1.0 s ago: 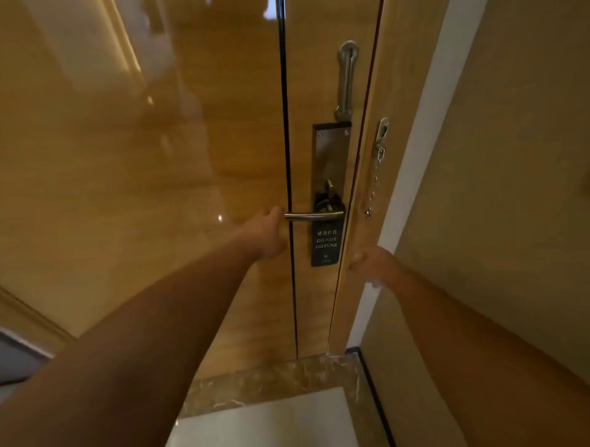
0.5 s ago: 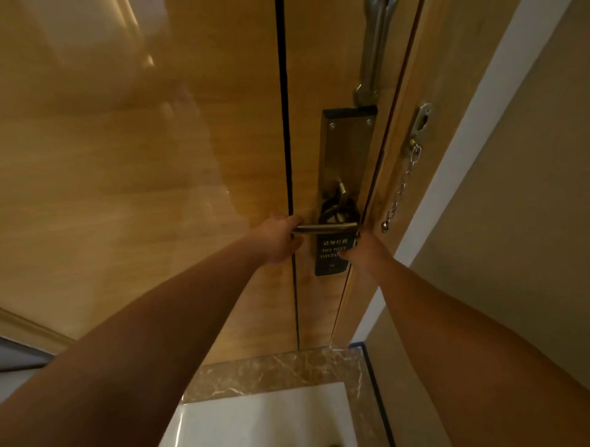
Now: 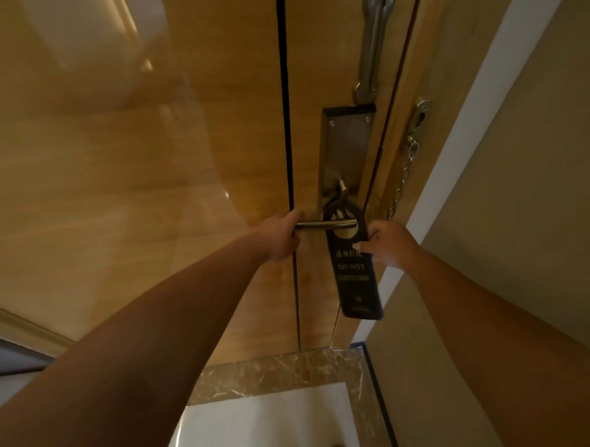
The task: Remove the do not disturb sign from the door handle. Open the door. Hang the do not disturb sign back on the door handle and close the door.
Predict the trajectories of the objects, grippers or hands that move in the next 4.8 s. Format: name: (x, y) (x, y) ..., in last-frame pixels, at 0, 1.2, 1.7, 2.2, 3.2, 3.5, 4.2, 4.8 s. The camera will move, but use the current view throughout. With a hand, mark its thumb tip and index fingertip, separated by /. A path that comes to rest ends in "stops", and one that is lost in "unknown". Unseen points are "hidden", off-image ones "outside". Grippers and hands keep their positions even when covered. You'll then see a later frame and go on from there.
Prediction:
dark blue do not disturb sign: (353, 265) (407, 289) (395, 286) (401, 360) outside outside hidden hidden
wooden door with metal lever handle: (203, 175) (221, 157) (205, 173) (181, 202) outside hidden hidden hidden
left hand: (298, 236)/(302, 216) (343, 210)/(346, 228) (347, 231)/(349, 251) (351, 317)/(337, 313) unknown
right hand: (354, 246)/(361, 243) (405, 254)/(401, 258) (395, 249)/(387, 252) (403, 315)/(396, 318) outside outside unknown

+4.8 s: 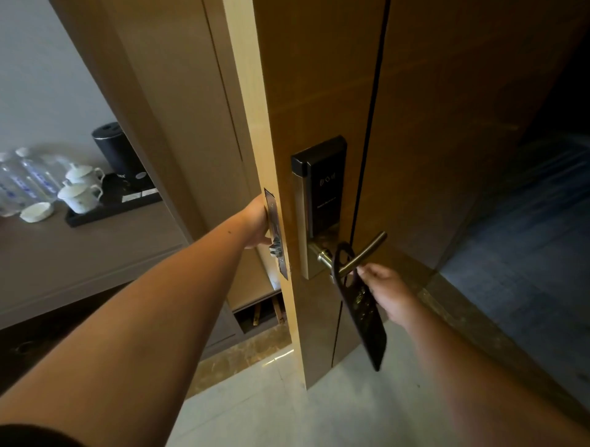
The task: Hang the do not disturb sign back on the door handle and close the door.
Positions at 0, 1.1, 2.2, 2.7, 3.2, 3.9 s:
dark blue do not disturb sign: (361, 308) (436, 377) hidden hidden hidden hidden
wooden door with metal lever handle: (378, 180) (478, 206) outside outside outside outside
left hand: (282, 196)/(288, 205) (393, 263)/(391, 280) outside outside outside outside
right hand: (356, 269)/(350, 281) (515, 259)/(506, 259) outside outside outside outside

